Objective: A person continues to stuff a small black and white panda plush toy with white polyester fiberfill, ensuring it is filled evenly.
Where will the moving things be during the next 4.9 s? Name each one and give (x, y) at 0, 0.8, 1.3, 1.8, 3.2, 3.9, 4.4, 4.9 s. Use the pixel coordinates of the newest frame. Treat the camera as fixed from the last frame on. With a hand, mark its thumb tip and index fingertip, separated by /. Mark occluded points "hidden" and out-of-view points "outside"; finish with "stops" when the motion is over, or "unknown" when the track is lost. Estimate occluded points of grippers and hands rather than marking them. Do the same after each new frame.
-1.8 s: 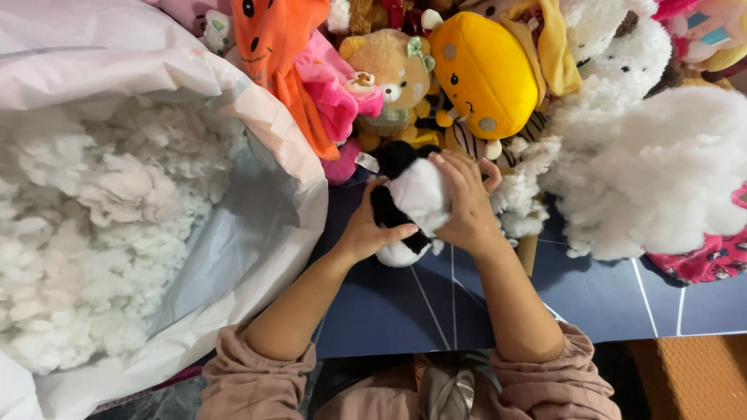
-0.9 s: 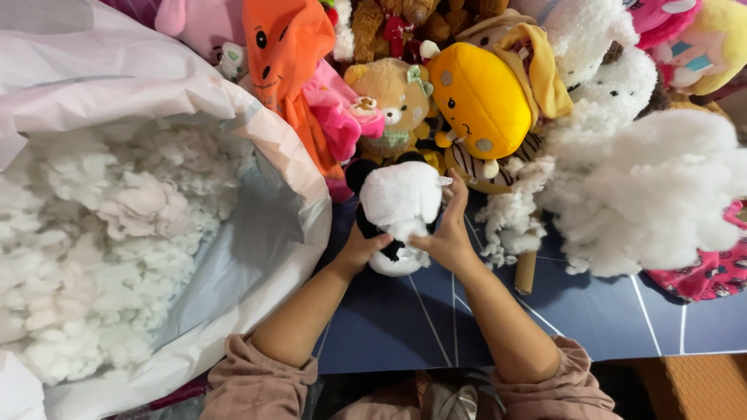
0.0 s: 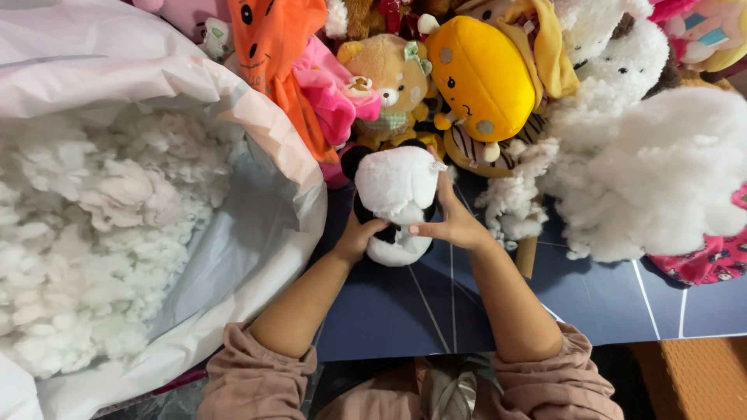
left hand: (394, 221)/(372, 181) (416, 254)/(390, 192) (403, 228)/(374, 179) (419, 259)/(386, 183) (389, 216)/(345, 174) (396, 210)/(357, 171) (408, 253)/(370, 176) (413, 236)/(379, 179)
right hand: (400, 230)/(433, 146) (423, 201)/(434, 193) (411, 232)/(427, 154) (419, 207)/(423, 176) (378, 257)/(396, 219) (407, 205)/(433, 177) (408, 217)/(416, 167) (408, 206)/(422, 184)

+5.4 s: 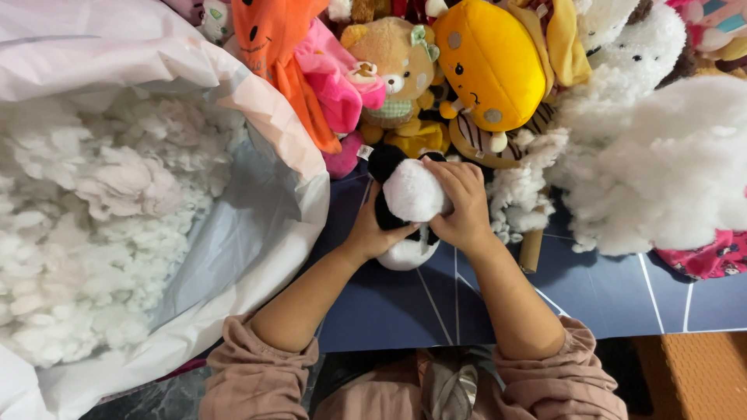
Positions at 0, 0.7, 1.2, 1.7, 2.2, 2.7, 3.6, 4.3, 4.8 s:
left hand: (421, 227)/(388, 172) (406, 216)/(376, 168) (342, 176)/(380, 156) (370, 182)/(378, 164) (336, 173)/(368, 157) (374, 219)/(367, 172) (397, 206)/(373, 164) (400, 209)/(395, 178) (389, 206)/(379, 156)
right hand: (421, 196)/(423, 159) (416, 218)/(462, 136) (469, 155)/(441, 148) (452, 168)/(444, 156) (443, 210)/(453, 185) (424, 202)/(431, 165) (421, 194)/(425, 173) (422, 206)/(424, 159) (421, 196)/(428, 163)

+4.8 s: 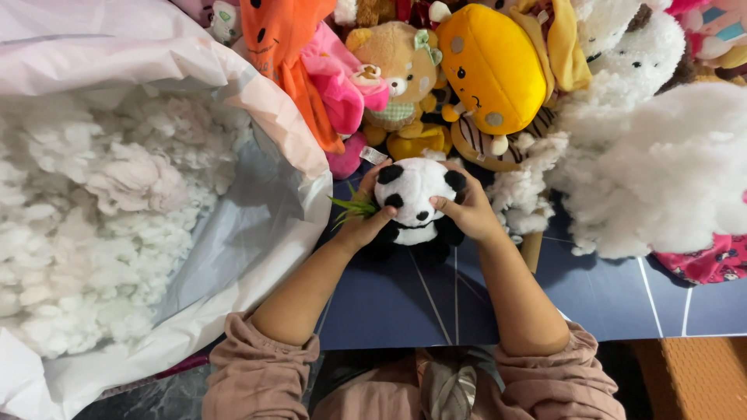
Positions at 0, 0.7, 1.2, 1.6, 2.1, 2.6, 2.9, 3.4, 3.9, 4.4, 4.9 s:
left hand: (394, 208)/(384, 158) (370, 170)/(383, 188) (408, 229)/(392, 190) (421, 248)/(404, 198) (423, 242)/(397, 191) (426, 251)/(401, 189) (417, 237)/(394, 186) (423, 233)/(403, 186) (427, 236)/(411, 189) (427, 242)/(409, 193) (439, 244)/(409, 194)
right hand: (426, 198)/(433, 166) (427, 217)/(411, 217) (415, 232)/(432, 158) (435, 196)/(442, 191) (424, 221)/(426, 159) (425, 202)/(435, 184) (425, 197)/(429, 168) (431, 206)/(430, 166) (433, 213)/(429, 169) (435, 215)/(426, 171) (433, 206)/(444, 174)

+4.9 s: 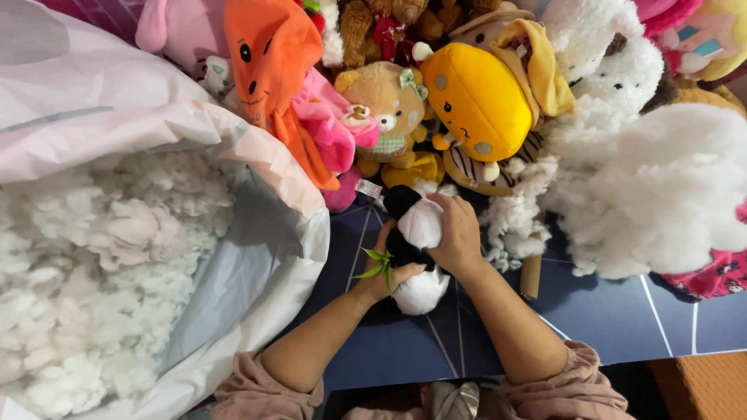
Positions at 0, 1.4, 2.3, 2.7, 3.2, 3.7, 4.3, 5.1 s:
left hand: (431, 266)/(399, 218) (422, 269)/(400, 231) (426, 287)/(419, 236) (422, 279)/(408, 228) (430, 283)/(410, 231) (419, 265)/(388, 216) (414, 256)/(409, 229) (398, 246)/(383, 221)
right hand: (423, 228)/(430, 197) (431, 234)/(418, 220) (434, 238)/(438, 228) (428, 262)/(417, 200) (429, 231)/(431, 221) (409, 237)/(442, 177) (435, 242)/(429, 198) (426, 238)/(436, 190)

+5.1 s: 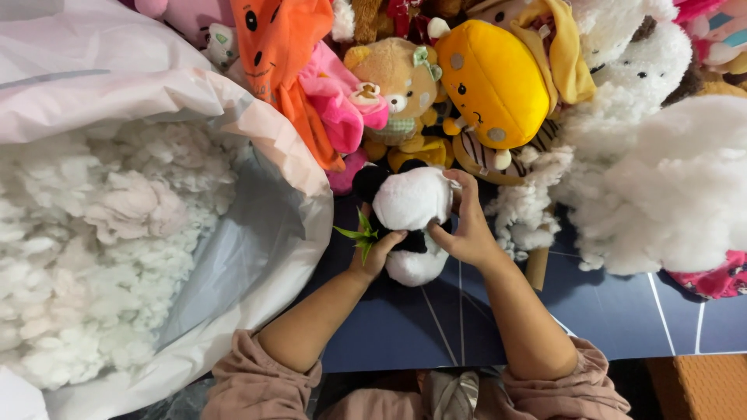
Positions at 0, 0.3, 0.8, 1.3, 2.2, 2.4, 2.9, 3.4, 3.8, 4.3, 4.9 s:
small white fiberfill tuft: (457, 179) (457, 179) (457, 179) (457, 179) (457, 179) (457, 179) (457, 179) (427, 201) (403, 219) hidden hidden
left hand: (403, 230)/(389, 204) (415, 235)/(392, 196) (413, 247)/(400, 208) (403, 242)/(392, 201) (421, 263)/(420, 222) (366, 212)/(390, 190) (360, 199)/(359, 187) (357, 188)/(364, 185) (368, 195)/(364, 184) (389, 219)/(378, 195) (391, 228)/(387, 207)
right hand: (433, 223)/(445, 174) (431, 207)/(443, 163) (441, 207)/(453, 201) (421, 217)/(430, 210) (425, 218)/(435, 208) (418, 222)/(421, 196) (489, 173)/(477, 161) (457, 185)/(455, 183) (407, 224)/(409, 210) (420, 231)/(442, 165) (432, 227)/(437, 173)

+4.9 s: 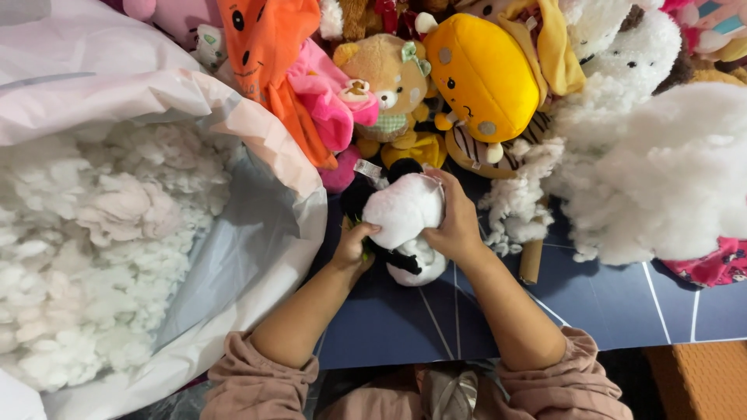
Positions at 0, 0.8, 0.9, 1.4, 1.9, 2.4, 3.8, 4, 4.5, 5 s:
small white fiberfill tuft: hidden hidden hidden hidden hidden hidden (436, 181) (460, 163) (394, 208) hidden
left hand: (386, 225)/(382, 205) (398, 229)/(396, 206) (404, 225)/(400, 203) (404, 231)/(392, 198) (402, 237)/(389, 204) (411, 245)/(399, 216) (350, 187)/(350, 173) (357, 185)/(343, 167) (359, 187)/(341, 170) (377, 215)/(365, 185)
right hand: (428, 223)/(431, 170) (431, 202)/(436, 202) (428, 205)/(428, 191) (430, 208)/(427, 182) (426, 213)/(427, 184) (436, 201)/(442, 201) (436, 188)/(426, 178) (461, 164)/(465, 151) (392, 217)/(388, 198) (404, 227)/(426, 160)

